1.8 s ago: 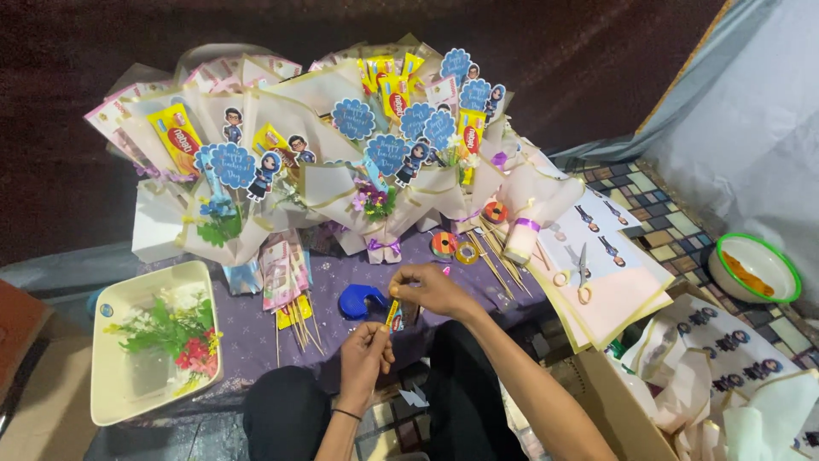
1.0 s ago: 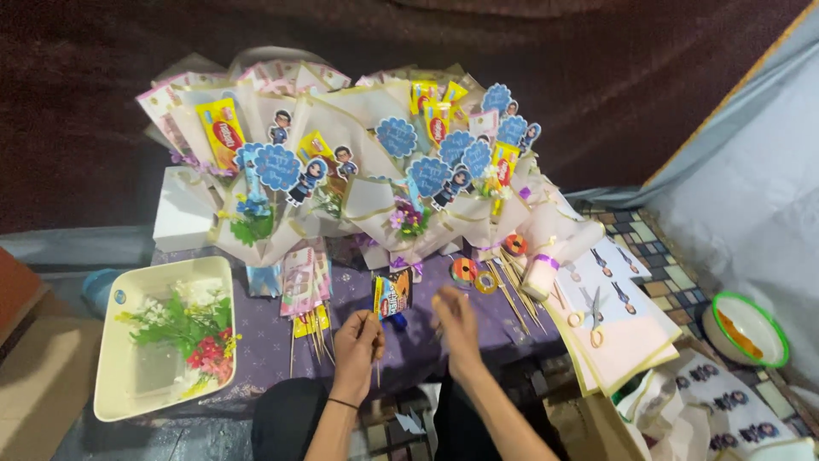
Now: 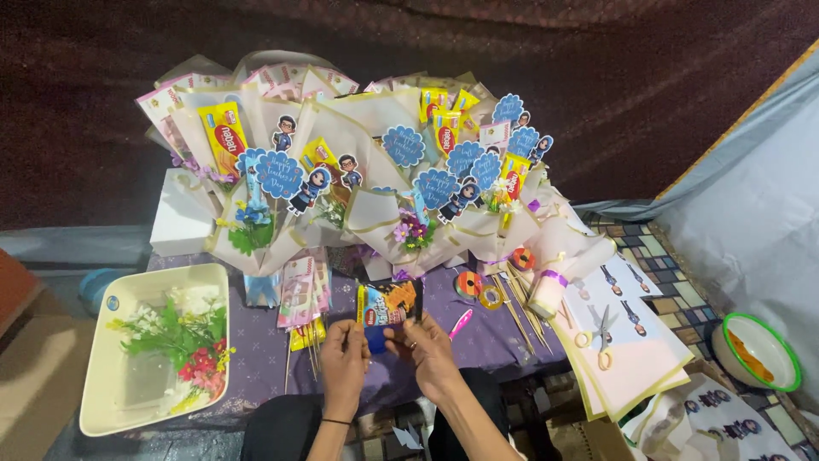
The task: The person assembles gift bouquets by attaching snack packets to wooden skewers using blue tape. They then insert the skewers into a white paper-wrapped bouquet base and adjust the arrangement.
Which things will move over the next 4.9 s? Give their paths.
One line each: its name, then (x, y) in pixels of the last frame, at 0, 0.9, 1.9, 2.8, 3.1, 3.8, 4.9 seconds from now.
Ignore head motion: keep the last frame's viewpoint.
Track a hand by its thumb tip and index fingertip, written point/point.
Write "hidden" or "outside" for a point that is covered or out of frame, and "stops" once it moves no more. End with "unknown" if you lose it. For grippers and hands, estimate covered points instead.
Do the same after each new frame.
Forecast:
black and blue snack packet: (389, 303) (375, 305) (364, 315) (365, 309) (366, 306) (366, 307) (385, 320)
left hand: (359, 328)/(364, 331) (343, 327)/(348, 327) (360, 338)/(356, 323) (362, 339)/(359, 320) (368, 339)/(370, 320) (376, 338)/(378, 331) (346, 310)/(344, 294)
right hand: (408, 323)/(404, 319) (406, 326)/(406, 318) (381, 347)/(381, 346) (380, 346)/(381, 346) (385, 342)/(388, 335) (388, 340)/(384, 336) (414, 334)/(417, 340)

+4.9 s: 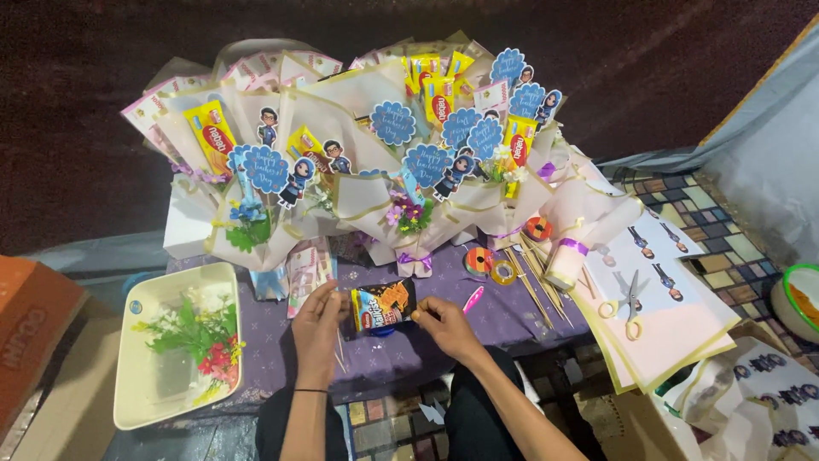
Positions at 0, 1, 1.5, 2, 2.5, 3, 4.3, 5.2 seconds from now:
black and blue snack packet: (383, 305) (388, 300) (389, 345) (390, 389) (393, 397) (396, 374) (386, 372) (372, 347)
wooden skewer: hidden hidden hidden hidden hidden (399, 317) (388, 314) (356, 294)
blue tape dispenser: (380, 329) (380, 329) (380, 329) (380, 329) (380, 329) (380, 329) (380, 329) (382, 310)
left hand: (338, 299)/(338, 282) (351, 293)/(359, 296) (406, 329)/(400, 299) (406, 370)/(405, 362) (409, 371)/(411, 361) (395, 342)/(396, 335) (383, 339)/(384, 332) (362, 317)/(361, 309)
right hand: (416, 316)/(420, 322) (422, 305)/(425, 309) (414, 331)/(419, 330) (418, 352)/(417, 354) (417, 357)/(420, 356) (414, 327)/(410, 320) (400, 326)/(396, 323) (406, 325)/(399, 318)

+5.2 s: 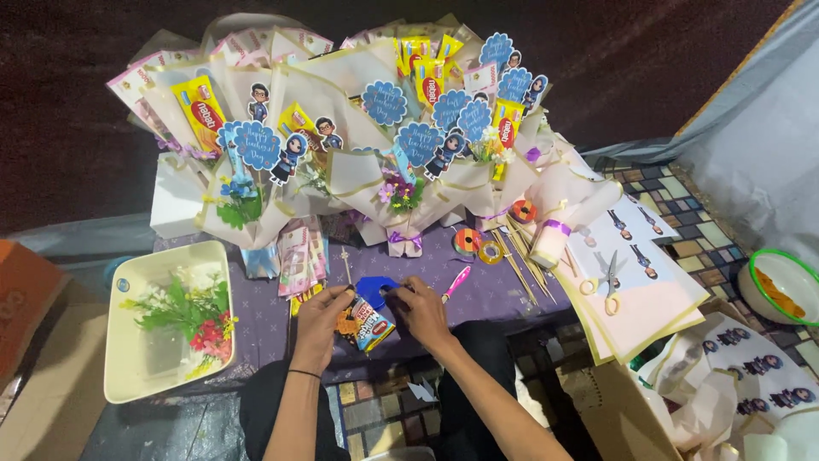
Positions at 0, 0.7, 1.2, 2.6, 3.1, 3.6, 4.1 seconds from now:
black and blue snack packet: (363, 324) (385, 303) (385, 305) (378, 318) stops
wooden skewer: (348, 273) (370, 256) (377, 258) (395, 271) (388, 270) (390, 271) (394, 275)
blue tape dispenser: (374, 289) (393, 285) (392, 285) (395, 289) (391, 289) (391, 289) hidden
left hand: (354, 295)/(353, 287) (374, 274)/(375, 273) (378, 273)/(378, 272) (386, 292)/(388, 287) (383, 291)/(383, 287) (384, 292)/(385, 286) (389, 297)/(387, 286)
right hand: (397, 305)/(389, 298) (395, 306)/(398, 299) (405, 302)/(407, 299) (408, 290)/(407, 287) (410, 283)/(410, 279) (395, 292)/(398, 282) (393, 290)/(402, 266)

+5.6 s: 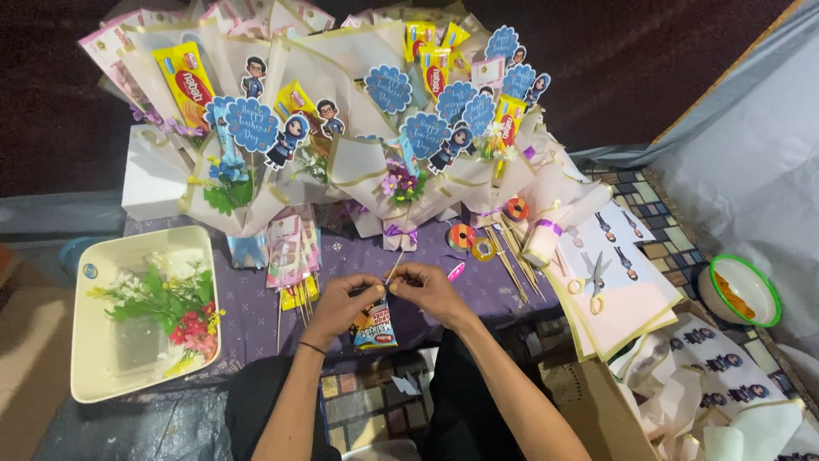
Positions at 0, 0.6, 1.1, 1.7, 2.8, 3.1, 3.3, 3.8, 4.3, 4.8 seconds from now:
black and blue snack packet: (372, 324) (362, 342) (362, 335) hidden (368, 326) (369, 338) (369, 341) (368, 329) (379, 279) (369, 294)
wooden skewer: (393, 270) (387, 281) (390, 277) (379, 279) (373, 288) (375, 290) (375, 291) (380, 276) (409, 238) (401, 250)
left hand: (383, 292)/(383, 290) (378, 305)/(373, 287) (376, 299)/(374, 293) (378, 292)/(381, 277) (373, 300)/(375, 297) (377, 308)/(372, 306) (372, 315)/(367, 283) (381, 300)/(381, 277) (375, 275)/(383, 278) (356, 272)/(367, 256)
right hand: (389, 290)/(388, 282) (379, 306)/(377, 298) (383, 294)/(388, 293) (383, 279)/(388, 279) (374, 293)/(373, 290) (374, 303)/(375, 298) (374, 303)/(373, 298) (378, 286)/(384, 284) (401, 253)/(405, 250) (390, 267)/(391, 265)

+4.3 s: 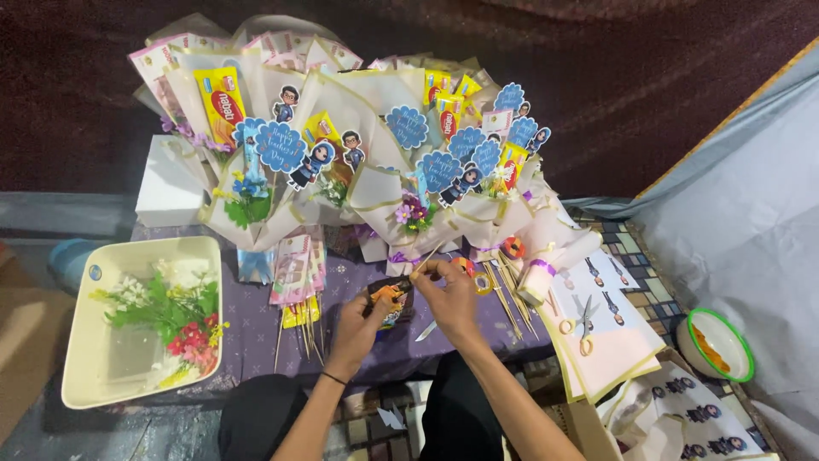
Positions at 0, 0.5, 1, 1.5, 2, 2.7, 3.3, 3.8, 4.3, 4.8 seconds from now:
black and blue snack packet: (389, 302) (380, 317) (373, 336) (387, 308) (391, 314) (419, 296) (421, 306) (428, 307) (424, 302) (423, 296)
wooden skewer: (421, 265) (413, 276) (394, 301) (427, 275) (419, 285) (450, 283) (454, 297) (458, 295) stops
left hand: (385, 298)/(391, 302) (369, 294)/(379, 279) (377, 313)/(398, 336) (369, 304)/(384, 305) (357, 295)/(371, 302) (383, 314)/(383, 315) (384, 317)/(379, 316) (388, 311)/(387, 311) (386, 308)/(388, 313) (381, 307)/(388, 314)
right hand: (413, 279)/(417, 276) (403, 292)/(403, 290) (395, 301)/(397, 300) (420, 284)/(422, 289) (411, 290)/(415, 294) (440, 285)/(439, 295) (446, 292)/(443, 299) (453, 292)/(448, 291) (449, 287)/(446, 298) (452, 285)/(449, 300)

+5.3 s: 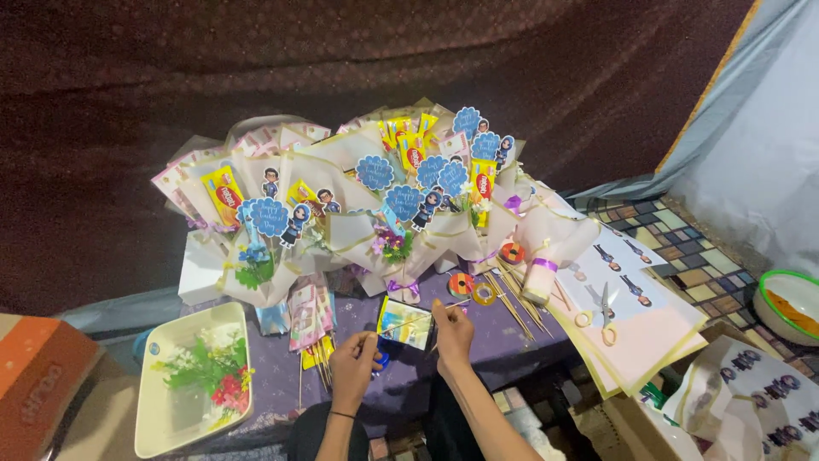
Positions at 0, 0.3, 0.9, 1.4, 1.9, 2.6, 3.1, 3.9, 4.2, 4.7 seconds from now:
black and blue snack packet: (406, 323) (406, 329) (404, 329) (422, 324) (452, 289) stops
wooden skewer: (431, 312) (431, 314) (428, 314) (450, 311) (482, 302) stops
blue tape dispenser: (380, 360) (380, 360) (380, 360) (380, 360) (384, 349) (402, 332) (432, 325) (433, 313) stops
left hand: (374, 340)/(378, 338) (373, 344)/(380, 345) (369, 345)/(376, 353) (384, 347)/(376, 337) (390, 365)/(377, 332) (418, 341)/(393, 318) (397, 336)/(375, 311) (365, 308)/(355, 305) (354, 310)/(349, 304) (373, 311)/(354, 291)
right hand: (438, 305)/(437, 322) (438, 308)/(437, 324) (429, 302)/(435, 317) (455, 300)/(454, 311) (494, 298)/(483, 303) (421, 322)/(425, 314) (441, 320)/(440, 292) (475, 290)/(475, 283) (519, 279)/(540, 266) (527, 281)/(561, 273)

